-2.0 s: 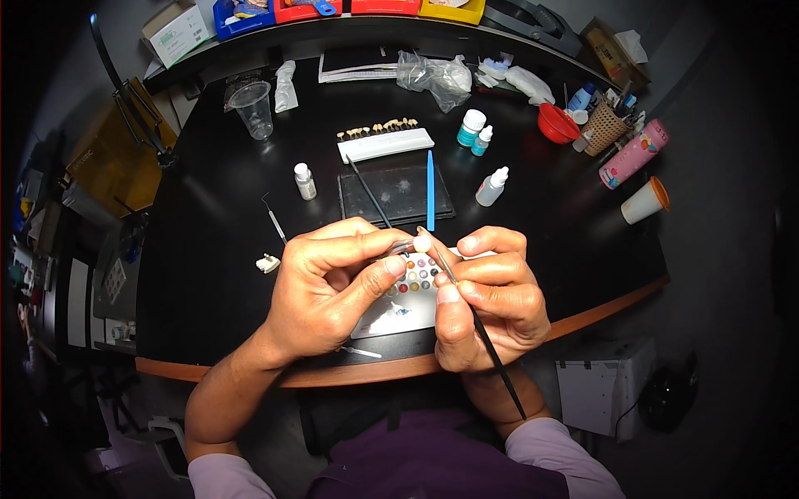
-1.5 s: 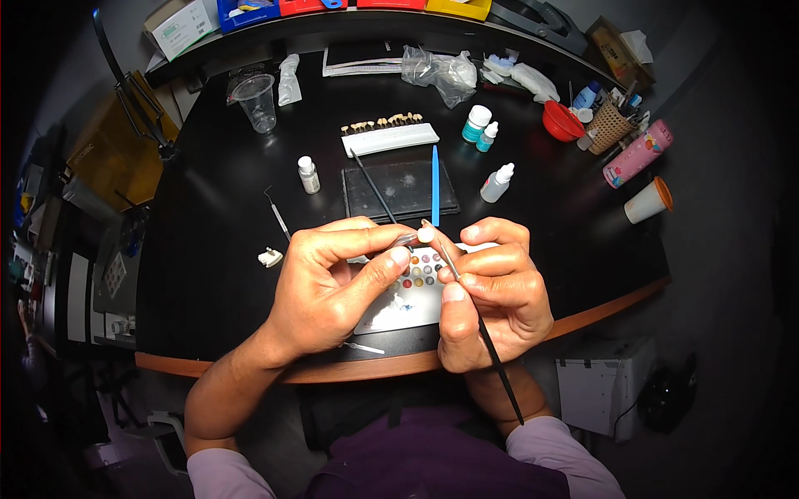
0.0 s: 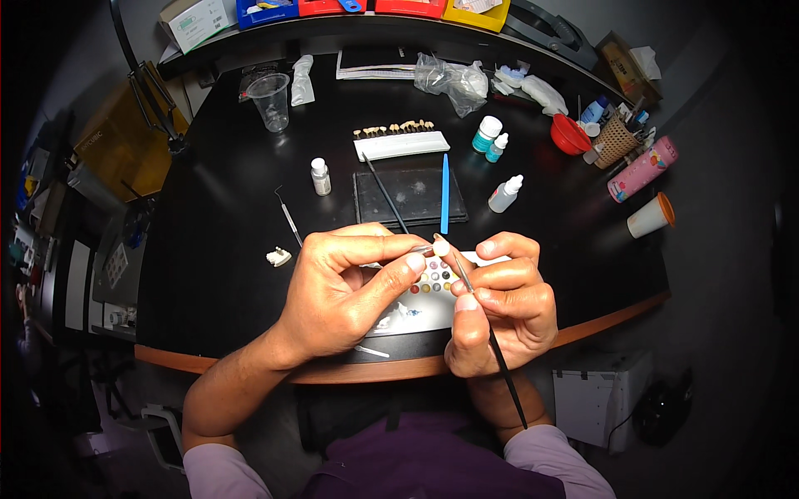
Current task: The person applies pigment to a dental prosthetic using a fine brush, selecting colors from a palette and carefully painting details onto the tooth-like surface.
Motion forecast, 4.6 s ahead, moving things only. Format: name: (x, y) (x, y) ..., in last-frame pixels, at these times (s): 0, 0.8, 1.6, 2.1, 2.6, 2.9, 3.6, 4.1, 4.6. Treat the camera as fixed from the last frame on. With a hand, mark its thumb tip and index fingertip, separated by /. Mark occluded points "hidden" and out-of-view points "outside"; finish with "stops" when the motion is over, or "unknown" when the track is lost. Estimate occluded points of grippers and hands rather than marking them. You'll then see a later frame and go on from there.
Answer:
right hand: (452, 290)/(480, 292) (451, 288)/(477, 291) (452, 291)/(480, 293) (452, 284)/(479, 286) (446, 280)/(473, 285) (440, 277)/(467, 281) (447, 279)/(476, 282) (451, 283)/(478, 286) (453, 287)/(478, 288)

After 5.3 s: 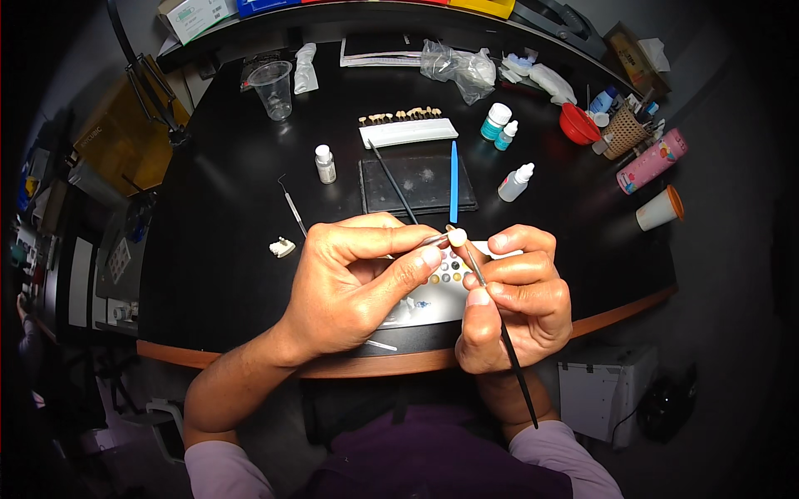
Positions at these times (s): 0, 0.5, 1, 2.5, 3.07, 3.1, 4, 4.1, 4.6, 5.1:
fine black-handled paintbrush: (504, 332) (501, 331) (497, 330) (485, 330) (485, 331) (485, 331) (501, 337) (501, 337) (504, 337) (494, 323)
metal tweezers: (416, 248) (417, 249) (415, 251) (419, 246) (420, 251) (421, 250) (419, 266) (419, 268) (420, 267) (413, 241)
white dental crown: (457, 237) (458, 236) (457, 234) (457, 227) (460, 230) (461, 231) (462, 238) (462, 238) (462, 238) (452, 221)
left hand: (434, 262)/(445, 236) (434, 261)/(446, 235) (434, 262)/(446, 236) (433, 249)/(449, 233) (438, 261)/(447, 240) (437, 263)/(447, 240) (440, 270)/(446, 247) (440, 270)/(446, 247) (438, 270)/(445, 246) (434, 245)/(446, 233)
right hand: (464, 283)/(494, 286) (463, 281)/(489, 286) (458, 281)/(486, 289) (445, 282)/(474, 288) (445, 284)/(473, 292) (445, 284)/(474, 292) (464, 289)/(490, 296) (465, 290)/(490, 297) (464, 288)/(490, 296) (453, 277)/(479, 280)

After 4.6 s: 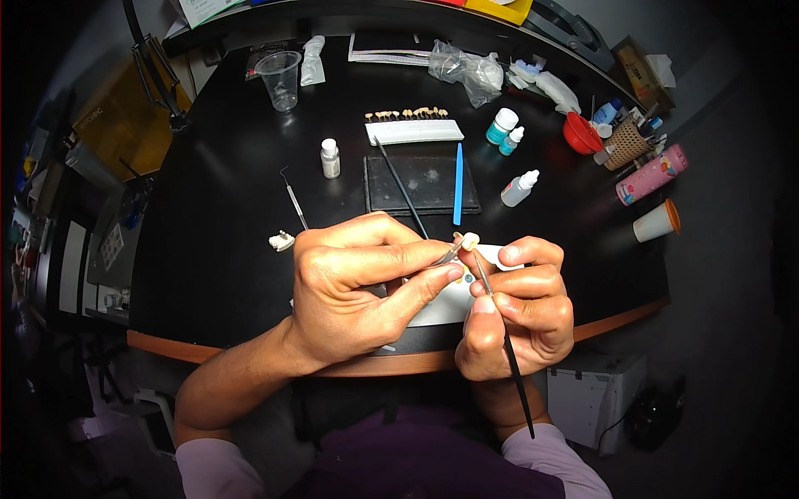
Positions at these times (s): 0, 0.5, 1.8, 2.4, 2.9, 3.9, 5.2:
fine black-handled paintbrush: (507, 341) (498, 326) (504, 329) (506, 330) (506, 333) (495, 325) (514, 326)
metal tweezers: (426, 268) (420, 242) (422, 250) (423, 257) (422, 260) (419, 240) (419, 232)
white dental crown: (469, 241) (460, 224) (462, 228) (462, 230) (461, 235) (458, 223) (458, 223)
left hand: (444, 272)/(453, 248) (441, 246)/(453, 235) (439, 261)/(452, 238) (439, 266)/(449, 242) (439, 266)/(448, 246) (439, 243)/(452, 236) (434, 230)/(450, 240)
right hand: (469, 291)/(495, 299) (458, 279)/(485, 283) (466, 278)/(489, 283) (467, 277)/(493, 284) (467, 280)/(491, 285) (455, 273)/(479, 277) (472, 272)/(498, 274)

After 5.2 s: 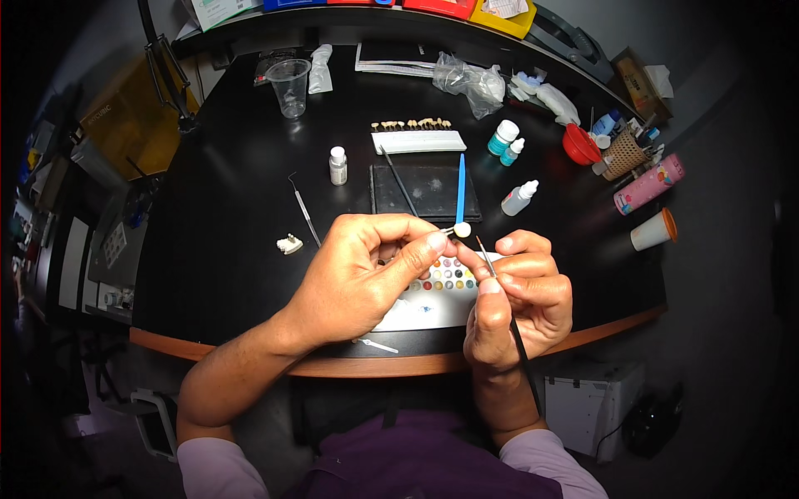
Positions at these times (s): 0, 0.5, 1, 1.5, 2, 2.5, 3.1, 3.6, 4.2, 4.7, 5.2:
left hand: (439, 236)/(454, 246) (437, 243)/(449, 255) (435, 245)/(450, 250) (429, 249)/(452, 247) (420, 245)/(449, 249) (421, 246)/(448, 247) (423, 244)/(452, 247) (423, 248)/(450, 240) (426, 242)/(451, 239) (425, 245)/(450, 242) (432, 258)/(450, 248)

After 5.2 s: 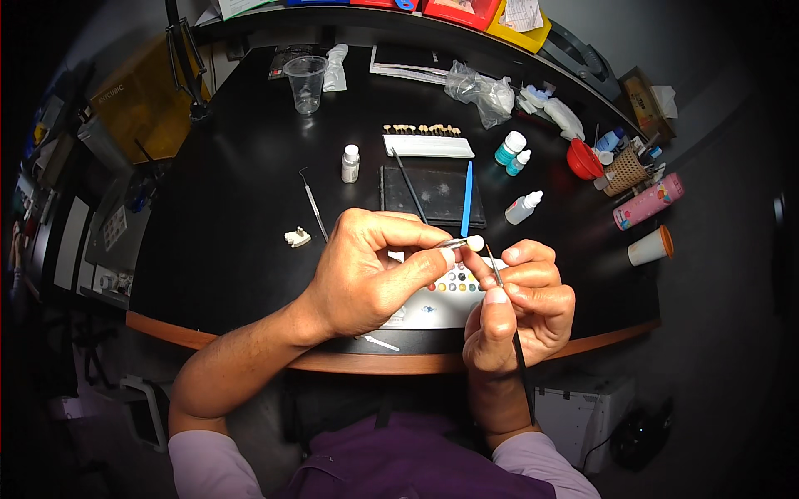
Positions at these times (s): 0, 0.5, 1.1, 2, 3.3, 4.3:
metal tweezers: (436, 248) (435, 246) (434, 248) (430, 257) (439, 268) (443, 266)

